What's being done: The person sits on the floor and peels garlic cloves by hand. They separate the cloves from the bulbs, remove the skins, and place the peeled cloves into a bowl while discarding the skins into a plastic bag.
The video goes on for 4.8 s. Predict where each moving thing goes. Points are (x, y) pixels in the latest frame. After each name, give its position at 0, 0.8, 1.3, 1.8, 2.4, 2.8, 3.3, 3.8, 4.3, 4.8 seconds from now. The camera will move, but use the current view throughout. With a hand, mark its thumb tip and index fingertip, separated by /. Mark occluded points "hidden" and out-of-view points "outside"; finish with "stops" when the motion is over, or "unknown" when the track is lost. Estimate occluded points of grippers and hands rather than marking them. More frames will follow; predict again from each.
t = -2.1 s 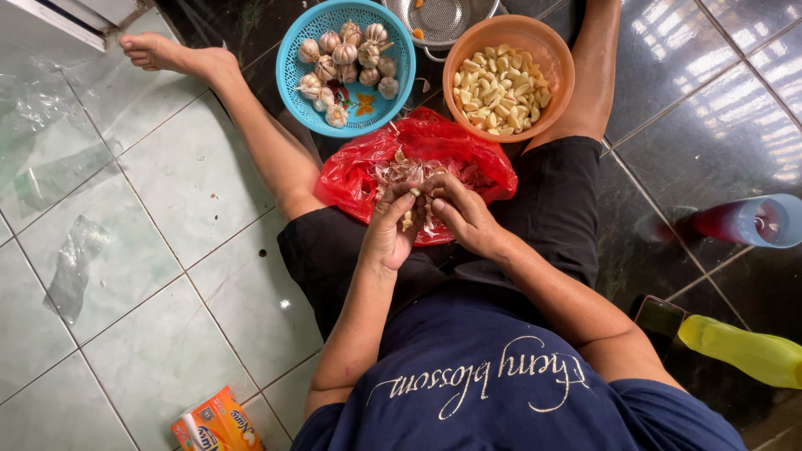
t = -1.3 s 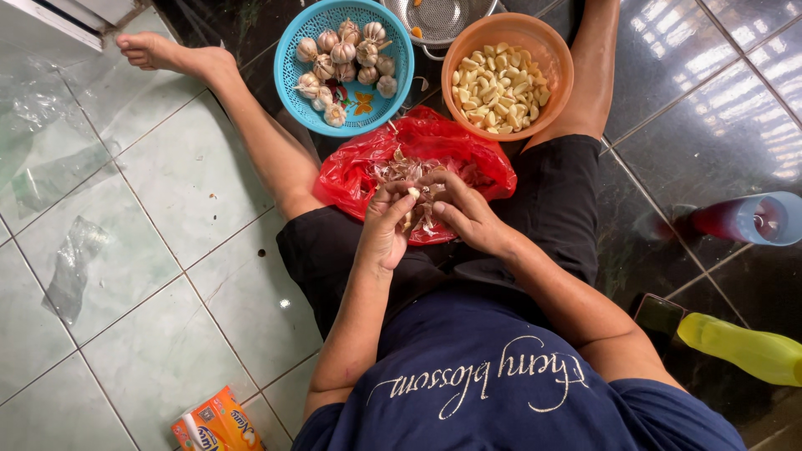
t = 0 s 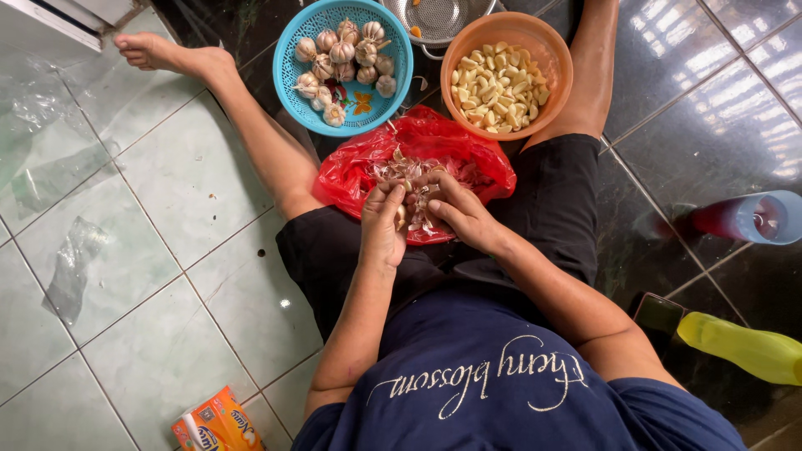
left hand: (402, 187)/(403, 181) (414, 186)/(414, 186) (417, 188)/(415, 187) (414, 192)/(412, 184) (417, 193)/(413, 186) (411, 191)/(410, 179) (411, 191)/(413, 181) (415, 190)/(412, 181) (417, 193)/(411, 182) (418, 196)/(415, 182)

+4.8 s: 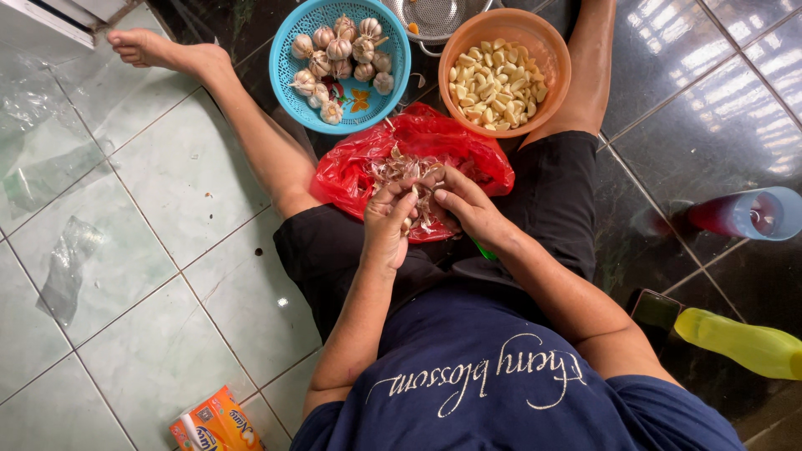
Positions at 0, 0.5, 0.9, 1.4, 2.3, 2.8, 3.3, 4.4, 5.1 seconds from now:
small knife with green handle: (484, 251) hidden hidden hidden (490, 250) (481, 238) (475, 216) (459, 205) (441, 193)
garlic clove: (415, 190) (412, 187) (414, 188) (418, 186) (415, 190) (448, 110) hidden hidden hidden
left hand: (417, 194)/(413, 180) (410, 195)/(408, 182) (415, 193)/(412, 186) (414, 190)/(412, 183) (420, 195)/(419, 175) (449, 120)/(440, 102) (403, 182)/(403, 152) (388, 179)/(383, 167) (420, 188)/(413, 181)
right hand: (437, 193)/(425, 189) (429, 206)/(418, 188) (428, 199)/(416, 189) (435, 198)/(421, 183) (436, 192)/(424, 187) (454, 186)/(446, 180) (441, 181)/(443, 167) (443, 165)/(445, 147) (420, 197)/(413, 180)

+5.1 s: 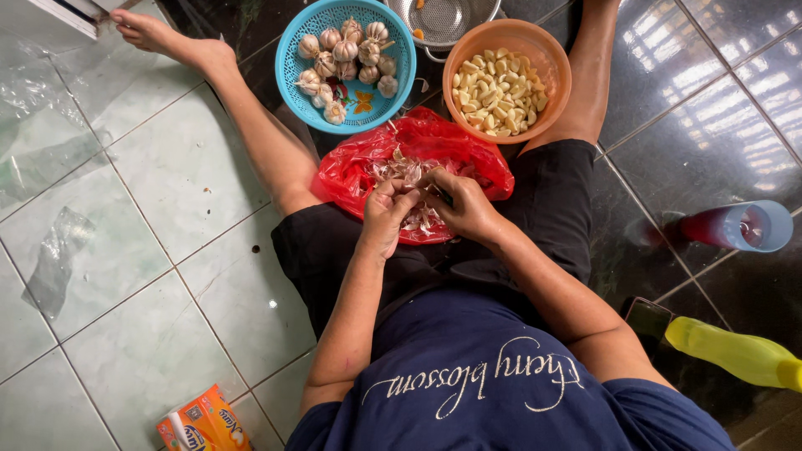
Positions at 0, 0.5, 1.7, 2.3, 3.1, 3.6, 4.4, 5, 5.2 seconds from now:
left hand: (421, 191)/(415, 184) (393, 183)/(398, 181) (402, 187)/(405, 178) (411, 199)/(410, 178) (404, 190)/(407, 178) (408, 198)/(405, 169) (409, 198)/(403, 170) stops
right hand: (422, 200)/(416, 183) (430, 184)/(415, 168) (431, 180)/(423, 169) (432, 178)/(422, 164) (423, 195)/(414, 182) stops

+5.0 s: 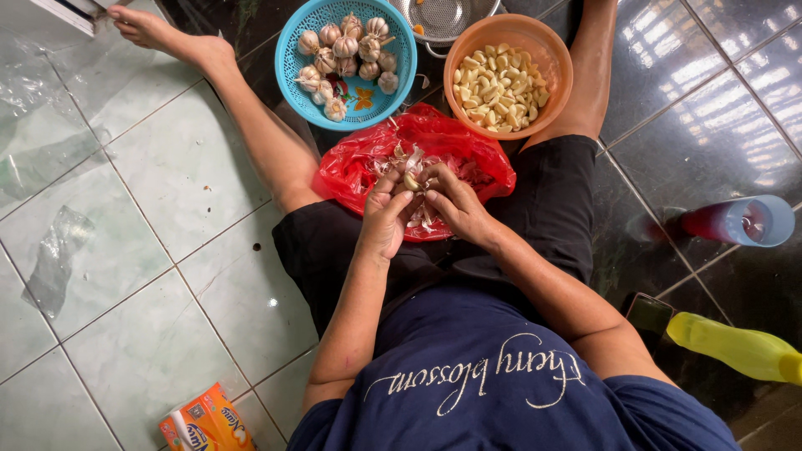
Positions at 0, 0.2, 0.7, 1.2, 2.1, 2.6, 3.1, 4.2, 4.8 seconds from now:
small knife with green handle: hidden hidden (480, 246) (474, 239) (471, 234) (467, 221) (478, 233) (454, 213) (476, 228)
plump garlic clove: (411, 182) (408, 181) (411, 184) (413, 185) (413, 181) (388, 175) (440, 108) hidden hidden
left hand: (413, 193)/(407, 166) (413, 188)/(407, 168) (412, 190)/(404, 172) (413, 188)/(410, 176) (410, 185)/(408, 171) (385, 173)/(386, 174) (446, 114)/(440, 83) (422, 187)/(412, 183) (406, 185)/(400, 178)
right hand: (424, 193)/(415, 182) (424, 195)/(415, 184) (425, 197)/(418, 180) (435, 180)/(424, 175) (430, 186)/(416, 170) (444, 178)/(432, 171) (443, 181)/(437, 165) (423, 179)/(423, 177) (426, 181)/(421, 174)

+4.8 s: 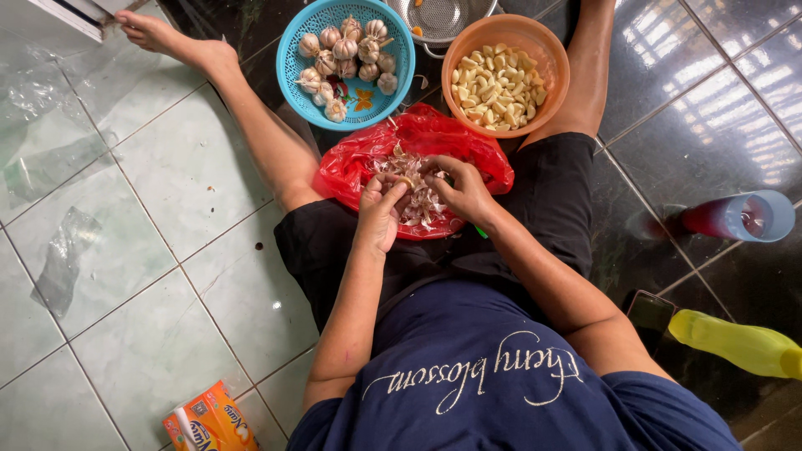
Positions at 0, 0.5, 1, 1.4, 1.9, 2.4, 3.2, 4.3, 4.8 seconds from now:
small knife with green handle: (474, 224) (463, 222) (459, 224) (456, 227) (452, 229) (451, 220) hidden hidden hidden
right hand: (424, 178)/(418, 171) (419, 186)/(418, 190) (420, 201)/(411, 181) (422, 184)/(416, 171) (436, 178)/(420, 179) (436, 199)/(413, 186) (418, 205)/(398, 181) (427, 202)/(410, 184) (423, 204)/(404, 185)

